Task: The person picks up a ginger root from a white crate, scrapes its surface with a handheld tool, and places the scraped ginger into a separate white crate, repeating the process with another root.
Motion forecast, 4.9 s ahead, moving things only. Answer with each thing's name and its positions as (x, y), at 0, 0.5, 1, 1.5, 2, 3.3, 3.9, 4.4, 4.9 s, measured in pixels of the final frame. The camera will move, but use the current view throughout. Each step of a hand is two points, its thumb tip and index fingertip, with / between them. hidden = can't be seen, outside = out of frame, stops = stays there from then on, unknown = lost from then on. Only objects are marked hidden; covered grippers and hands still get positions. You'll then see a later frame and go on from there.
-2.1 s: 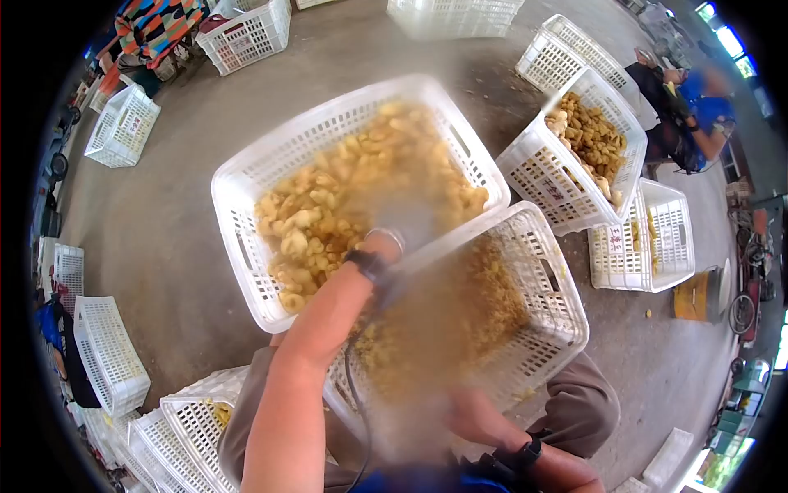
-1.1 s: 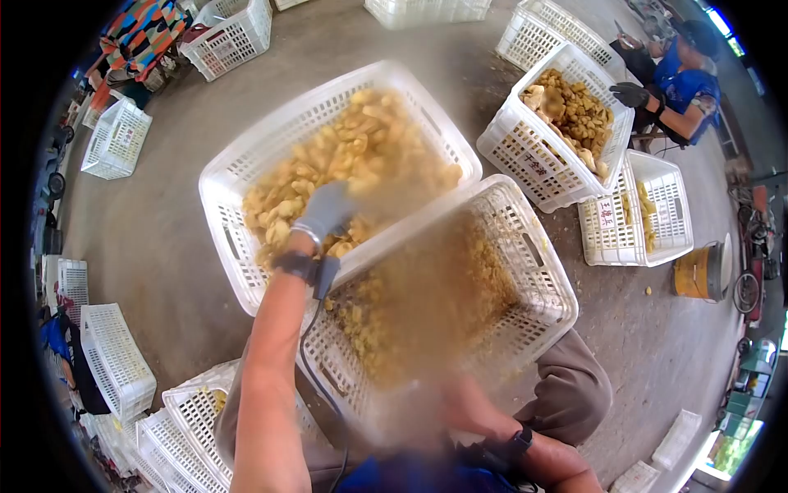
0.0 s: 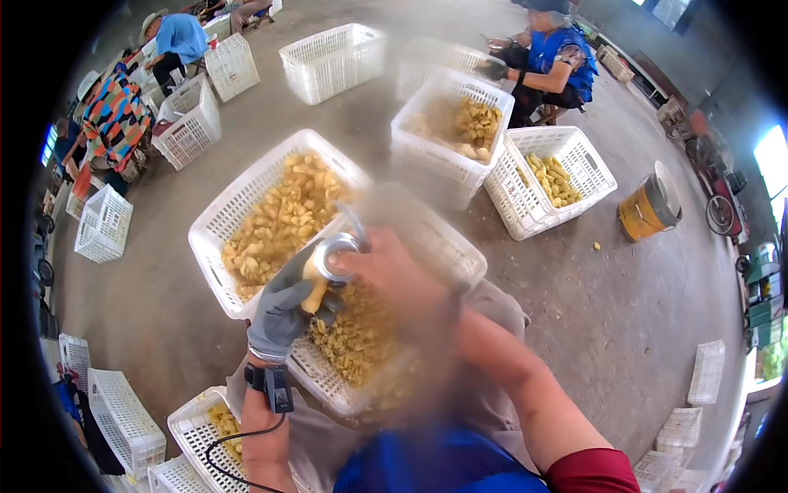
elongated yellow ginger root: (315, 282) (320, 267) (323, 285) (328, 279) (330, 286) (332, 283) (339, 281) (340, 280) (345, 290)
metal ring scraper with blade: (341, 253) (337, 263) (343, 260) (368, 230) (344, 265) (370, 240) (384, 235) (373, 234) (359, 243)
left hand: (305, 280)/(321, 248) (321, 283)/(320, 256) (328, 302)/(321, 270) (332, 299)/(318, 266) (323, 287)/(328, 268) (316, 291)/(330, 270) (340, 306)/(329, 270) (336, 306)/(320, 261) (363, 319)/(355, 297)
right hand: (333, 257)/(333, 258) (330, 267)/(327, 258) (342, 251)/(352, 247) (356, 229)/(362, 228) (346, 255)/(353, 251) (362, 238)/(367, 233) (372, 233)/(377, 233) (372, 230)/(366, 237) (350, 246)/(350, 247)

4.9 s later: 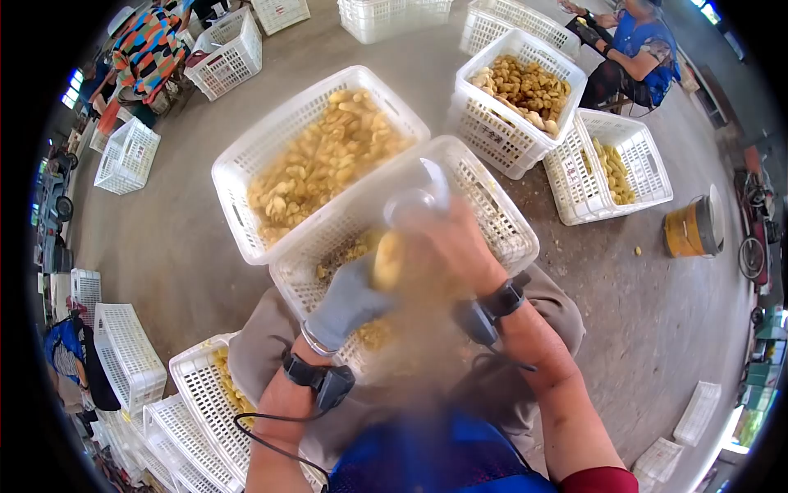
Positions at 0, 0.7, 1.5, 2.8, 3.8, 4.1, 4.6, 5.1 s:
elongated yellow ginger root: (388, 260) (369, 246) (373, 260) (378, 265) (383, 259) (388, 262) (368, 248) (368, 248)
metal ring scraper with blade: (415, 207) (385, 252) (390, 256) (400, 244) (399, 262) stops
left hand: (405, 300)/(398, 269) (387, 276)/(381, 262) (384, 292)/(391, 279) (385, 291)/(373, 264) (392, 287)/(398, 271) (398, 296)/(404, 282) (382, 279)/(379, 265) (379, 278)/(376, 257)
right hand: (404, 210)/(402, 209) (405, 253)/(405, 248) (412, 254)/(410, 244) (402, 243)/(409, 245) (418, 265)/(418, 254) (424, 257)/(423, 243) (420, 260)/(418, 250) (422, 263)/(417, 250)

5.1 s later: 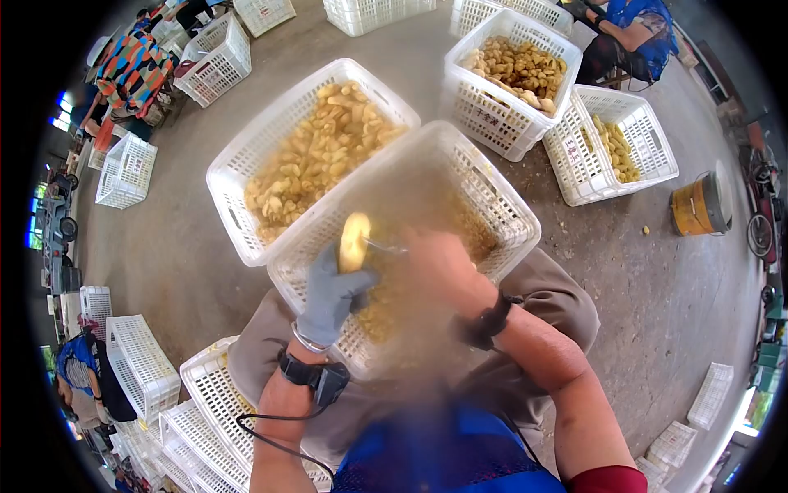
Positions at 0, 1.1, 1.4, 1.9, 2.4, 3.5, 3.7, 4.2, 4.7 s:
elongated yellow ginger root: (355, 243) (361, 242) (359, 239) (368, 242) (368, 242) (378, 247) (381, 253) (345, 281) (368, 363)
metal ring scraper with blade: (392, 249) (387, 248) (385, 239) (401, 226) (419, 212) (388, 240) (388, 248) (428, 232) (402, 342)
left hand: (367, 273)/(365, 252) (379, 269)/(377, 256) (380, 261)/(378, 250) (385, 264)/(386, 243) (378, 257)/(401, 245) (380, 264)/(397, 287) (388, 279)/(402, 292) (371, 321)/(372, 271) (387, 382)/(364, 354)
right hand: (414, 255)/(408, 242) (419, 251)/(415, 238) (419, 250)/(414, 230) (412, 223)/(415, 222) (407, 215)/(413, 212) (414, 242)/(412, 230) (413, 245)/(413, 231) (422, 236)/(430, 228) (411, 349)/(409, 334)

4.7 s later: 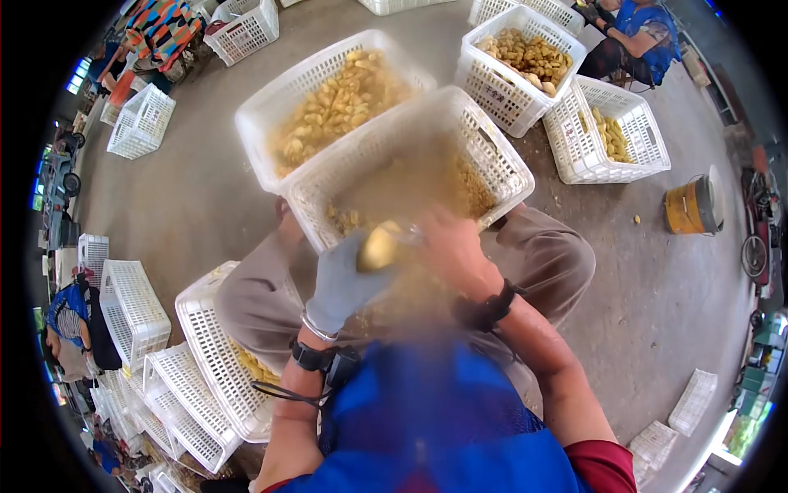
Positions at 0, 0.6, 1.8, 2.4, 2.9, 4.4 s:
elongated yellow ginger root: (379, 246) (380, 267) (370, 259) (378, 261) (374, 255) (389, 260)
metal ring scraper with blade: (411, 233) (444, 226) (391, 229) (383, 217) (424, 202) (438, 206)
left hand: (394, 266)/(376, 239) (392, 295)/(377, 261) (374, 275)/(360, 255) (375, 274)/(366, 252) (379, 277)/(357, 256) (388, 283)/(374, 249)
right hand: (418, 241)/(418, 226) (429, 228)/(435, 224) (389, 227)/(399, 217) (382, 222)/(388, 217) (399, 223)/(402, 207) (417, 217)/(420, 211)

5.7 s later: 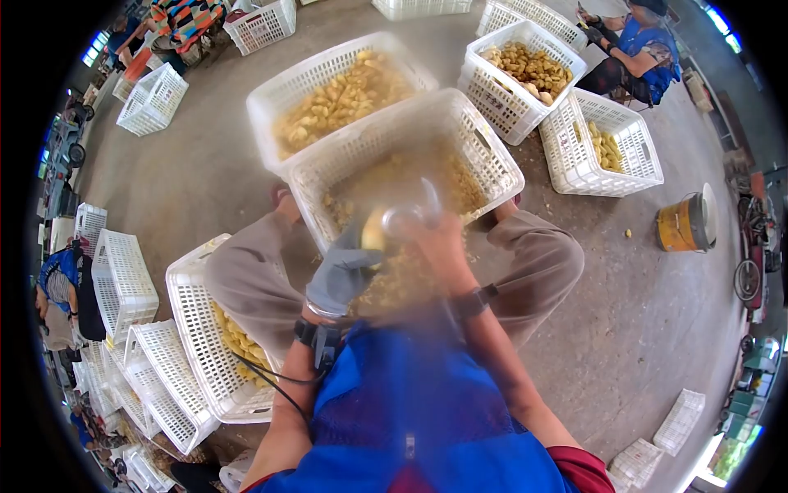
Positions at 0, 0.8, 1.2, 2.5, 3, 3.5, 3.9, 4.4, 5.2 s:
metal ring scraper with blade: (406, 217) (382, 215) (386, 207) (423, 195) (380, 233) (428, 202) (377, 226) (424, 201) (409, 224)
left hand: (377, 251)/(381, 209) (378, 252)/(367, 209) (377, 247)/(358, 198) (368, 243)/(341, 190) (367, 239)/(343, 189) (360, 247)/(340, 188) (357, 244)/(345, 185) (371, 238)/(366, 212) (357, 233)/(377, 226)
right hand: (397, 217)/(401, 219) (383, 207)/(385, 200) (379, 203)/(386, 191) (413, 201)/(416, 197) (404, 239)/(404, 234) (430, 211)/(429, 208) (407, 237)/(404, 233) (419, 206)/(425, 208) (406, 224)/(415, 223)

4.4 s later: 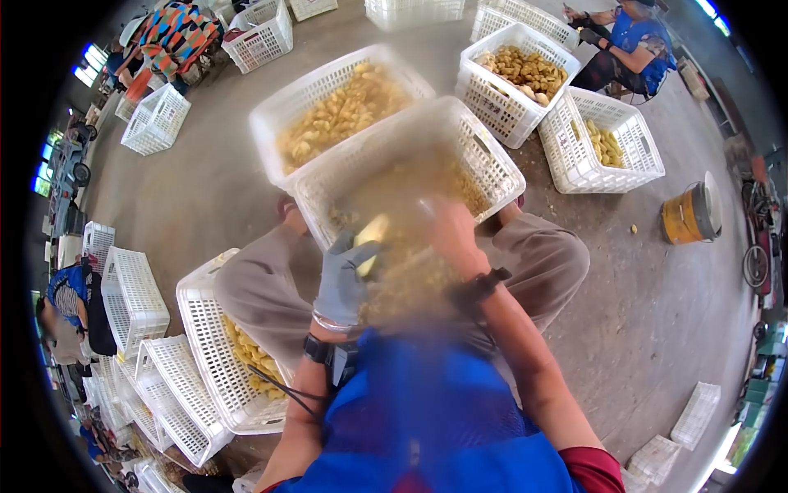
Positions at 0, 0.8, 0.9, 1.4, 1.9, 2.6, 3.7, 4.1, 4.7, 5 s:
elongated yellow ginger root: (369, 242) (375, 252) (383, 261) (374, 254) (379, 254) (363, 263) (370, 249) (376, 253) (365, 248) (397, 266)
metal ring scraper with blade: (426, 207) (412, 230) (410, 230) (400, 226) (407, 215) (416, 203) (400, 232) (387, 244) (435, 204) (416, 206)
left hand: (374, 245)/(369, 220) (361, 240)/(380, 234) (375, 251)/(388, 243) (363, 244)/(376, 233) (365, 244)/(380, 240) (359, 257)/(363, 242) (363, 245)/(370, 230) (372, 250)/(372, 234) (346, 245)/(364, 233) (402, 290)/(401, 263)
right hand: (420, 212)/(427, 214) (409, 230)/(418, 229) (406, 224)/(415, 226) (398, 229)/(402, 226) (406, 248)/(410, 242) (400, 209)/(401, 206) (407, 239)/(410, 235) (409, 248)/(408, 242) (426, 210)/(431, 213) (406, 206)/(407, 211)

